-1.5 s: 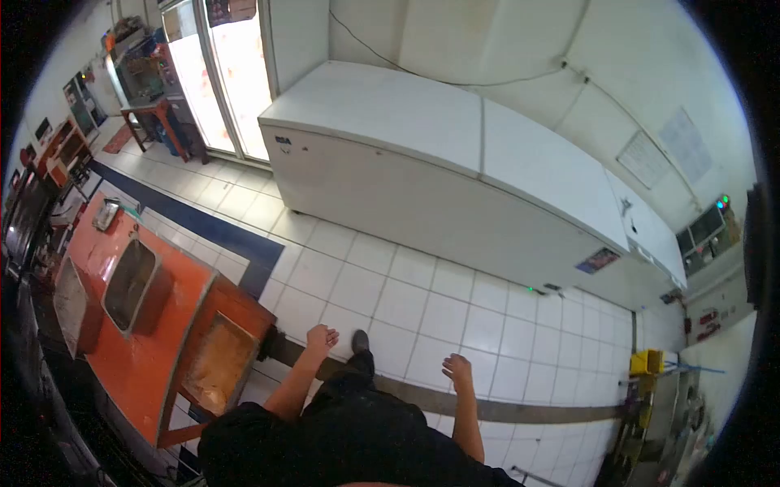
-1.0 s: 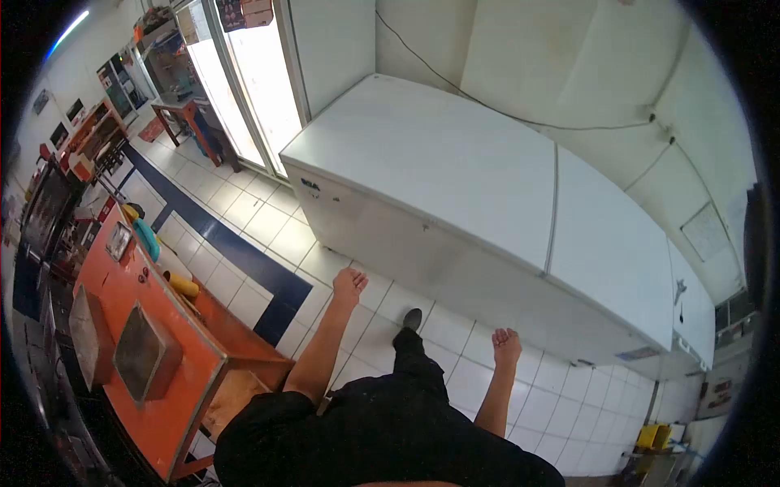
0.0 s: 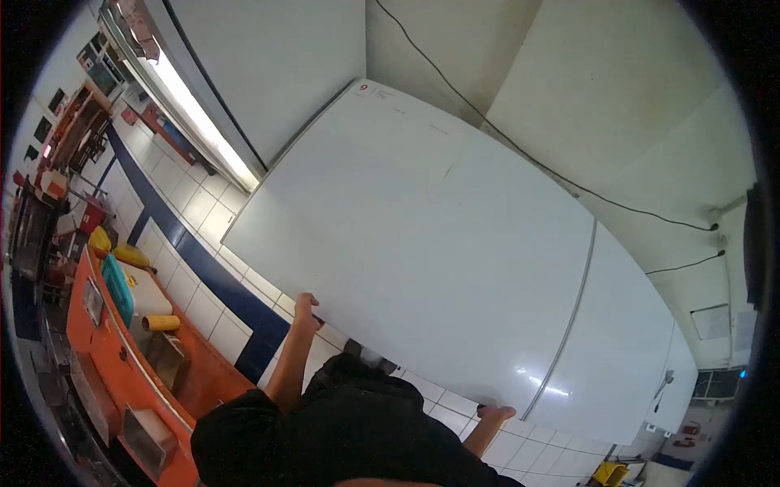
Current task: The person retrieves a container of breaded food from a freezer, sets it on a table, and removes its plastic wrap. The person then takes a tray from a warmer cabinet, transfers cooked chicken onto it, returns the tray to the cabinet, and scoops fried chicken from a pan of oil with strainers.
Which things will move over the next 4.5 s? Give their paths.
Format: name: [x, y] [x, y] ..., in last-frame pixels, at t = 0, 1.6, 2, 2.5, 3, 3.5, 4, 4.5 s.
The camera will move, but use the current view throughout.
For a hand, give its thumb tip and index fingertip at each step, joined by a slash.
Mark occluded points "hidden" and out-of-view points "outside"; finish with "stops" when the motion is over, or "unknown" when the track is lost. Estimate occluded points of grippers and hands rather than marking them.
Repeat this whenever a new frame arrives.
white chest freezer lid: [420, 250] hidden [391, 37] [522, 130] stops
large steel pan of breaded food: hidden [454, 253] [457, 247] [460, 249] [464, 255] [427, 277] [322, 332] [235, 426]
clear plastic wrap: hidden [454, 253] [457, 247] [460, 249] [464, 255] [427, 277] [322, 332] [235, 426]

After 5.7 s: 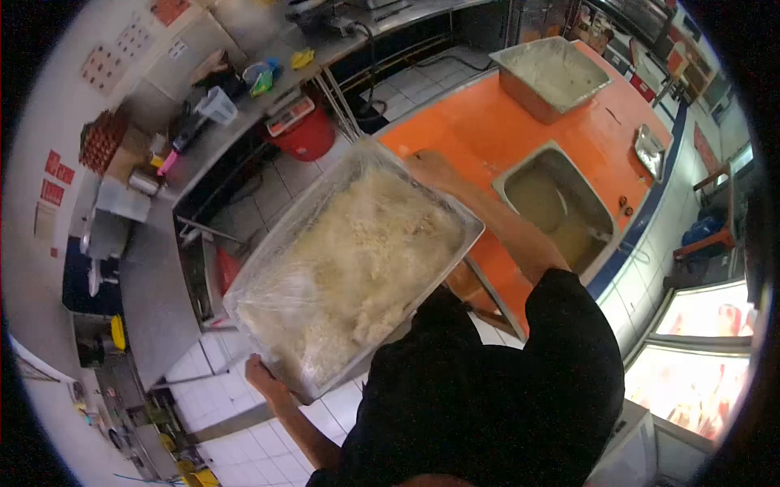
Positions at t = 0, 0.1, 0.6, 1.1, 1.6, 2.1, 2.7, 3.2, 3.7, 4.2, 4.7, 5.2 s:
large steel pan of breaded food: [353, 268] [353, 234] [423, 156] [454, 120] [461, 114] stops
clear plastic wrap: [353, 268] [353, 234] [423, 154] [454, 119] [461, 111] stops
left hand: [256, 353]/[261, 356] [257, 315]/[262, 314] [341, 182]/[340, 187] [385, 151]/[391, 154] [455, 312]/[455, 319] outside unknown
right hand: [409, 154]/[421, 168] [408, 125]/[418, 135] [483, 80]/[489, 92] [492, 125]/[505, 124] [478, 417]/[489, 425] outside unknown

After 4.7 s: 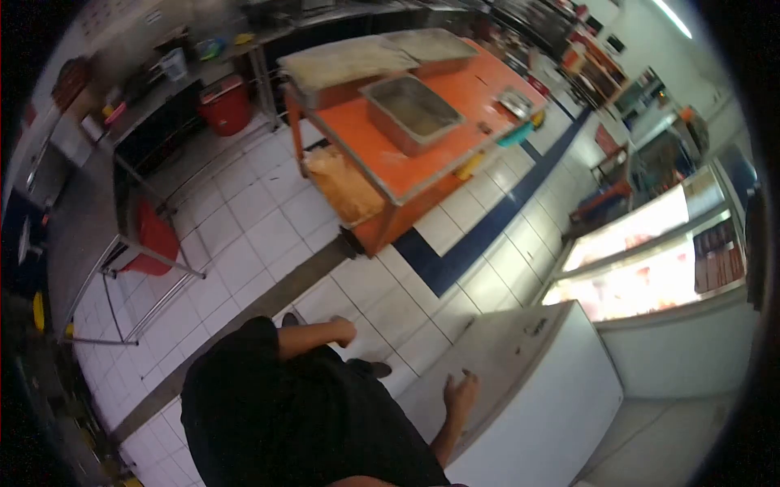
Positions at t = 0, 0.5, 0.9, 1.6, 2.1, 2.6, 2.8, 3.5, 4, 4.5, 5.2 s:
steel pan of flour: [430, 49] [430, 49] [430, 49] [430, 49] [430, 49] [425, 52] [416, 51] [348, 24] [340, 40] [335, 84] [336, 86]
steel pan of orange crumbs: [344, 185] [344, 185] [344, 185] [344, 185] [344, 185] [344, 185] [344, 185] [344, 185] [344, 185] [344, 185] [356, 150]
left hand: [345, 340]/[349, 336] [228, 240]/[227, 240] [206, 181]/[204, 185] [246, 66]/[247, 69] [292, 53]/[291, 56] [388, 29]/[388, 32] [376, 11]/[378, 17] [334, 9]/[336, 9] [325, 21]/[328, 20] [331, 65]/[335, 66] [333, 68]/[333, 73]
right hand: [451, 377]/[466, 372] [274, 233]/[283, 222] [260, 123]/[267, 119] [292, 33]/[298, 33] [426, 50]/[427, 57] [419, 46]/[419, 52] [426, 54]/[431, 58] [384, 25]/[382, 29] [354, 59]/[350, 62] [334, 98]/[331, 99] [331, 122]/[333, 128]

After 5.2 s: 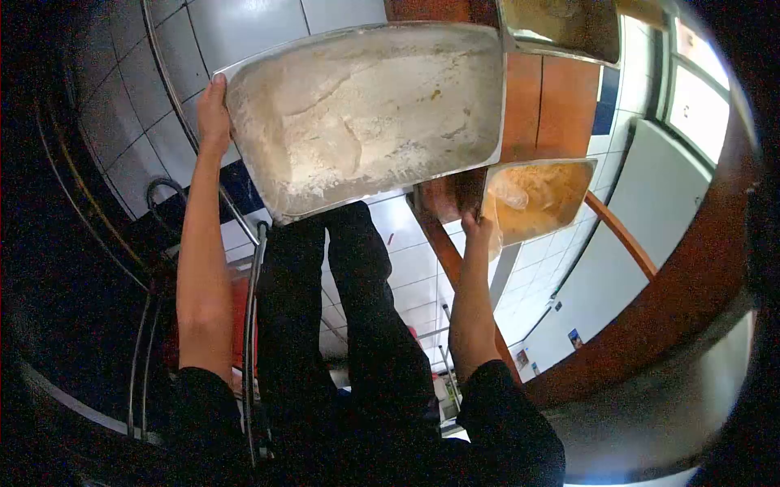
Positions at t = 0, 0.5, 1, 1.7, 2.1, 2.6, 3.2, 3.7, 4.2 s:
large steel pan of breaded food: [658, 414] [658, 414] [658, 414] [658, 414] [658, 414] [658, 414] [671, 401] hidden hidden
clear plastic wrap: [621, 322] [621, 322] [621, 322] [621, 322] [621, 322] [621, 322] [646, 362] hidden hidden
steel pan of flour: [363, 119] [371, 119] [362, 118] [371, 121] [491, 108] hidden hidden hidden hidden
left hand: [218, 71]/[237, 74] [229, 58]/[243, 61] [219, 77]/[236, 75] [243, 60]/[254, 69] [404, 51]/[399, 53] unknown
right hand: [468, 201]/[473, 198] [471, 247]/[480, 259] [529, 114]/[520, 119] [528, 88]/[518, 90] [464, 193]/[477, 180] outside [566, 455]/[557, 446] [656, 475]/[639, 472] unknown

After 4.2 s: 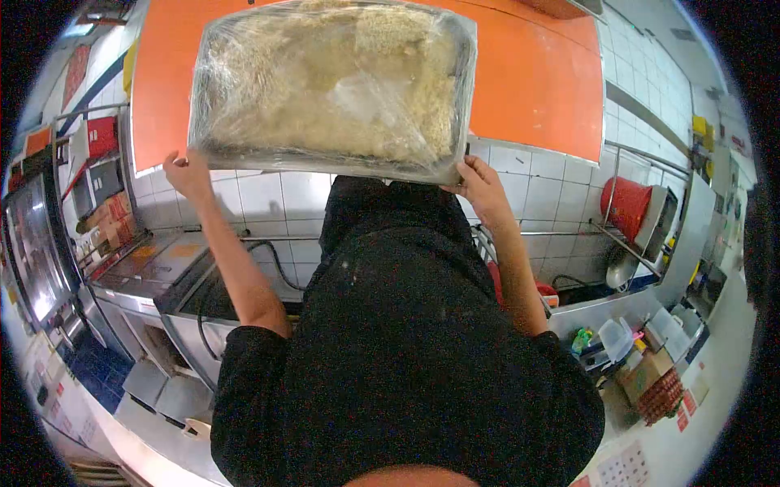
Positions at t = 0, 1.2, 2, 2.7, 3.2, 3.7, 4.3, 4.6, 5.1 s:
large steel pan of breaded food: [335, 91] [347, 106] [344, 113] [313, 101] stops
clear plastic wrap: [335, 88] [363, 112] [356, 120] [334, 104] [301, 108] stops
left hand: [189, 144]/[179, 150] [410, 179]/[413, 166] [415, 175]/[422, 176] [349, 90]/[319, 66] [342, 116]/[331, 109] [363, 125]/[351, 121] [364, 132]/[365, 127] [387, 122]/[358, 109] [364, 110]/[385, 102]
right hand: [462, 159]/[450, 156] [457, 167]/[448, 173] [459, 179]/[458, 192] [387, 10]/[387, 14] [385, 104]/[400, 89] [389, 111]/[397, 104] [429, 108]/[439, 94] [415, 119]/[420, 118] [435, 78]/[412, 79]

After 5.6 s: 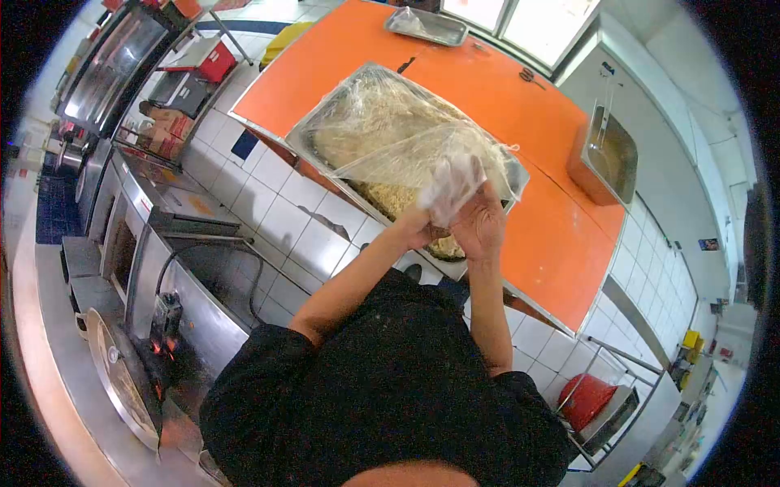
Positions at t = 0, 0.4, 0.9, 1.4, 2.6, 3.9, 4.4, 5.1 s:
left hand: [441, 186]/[457, 190] [445, 194]/[440, 183] [451, 206]/[448, 193] [459, 212]/[457, 206] [469, 247]/[471, 242] [479, 289]/[483, 276] [484, 275]/[483, 268] [389, 171]/[383, 145]
right hand: [492, 179]/[473, 155] [473, 187]/[474, 159] [465, 191]/[457, 177] [458, 191]/[457, 177] [451, 195]/[447, 169] [515, 168]/[486, 156] [531, 187]/[498, 164] [453, 211]/[469, 208]

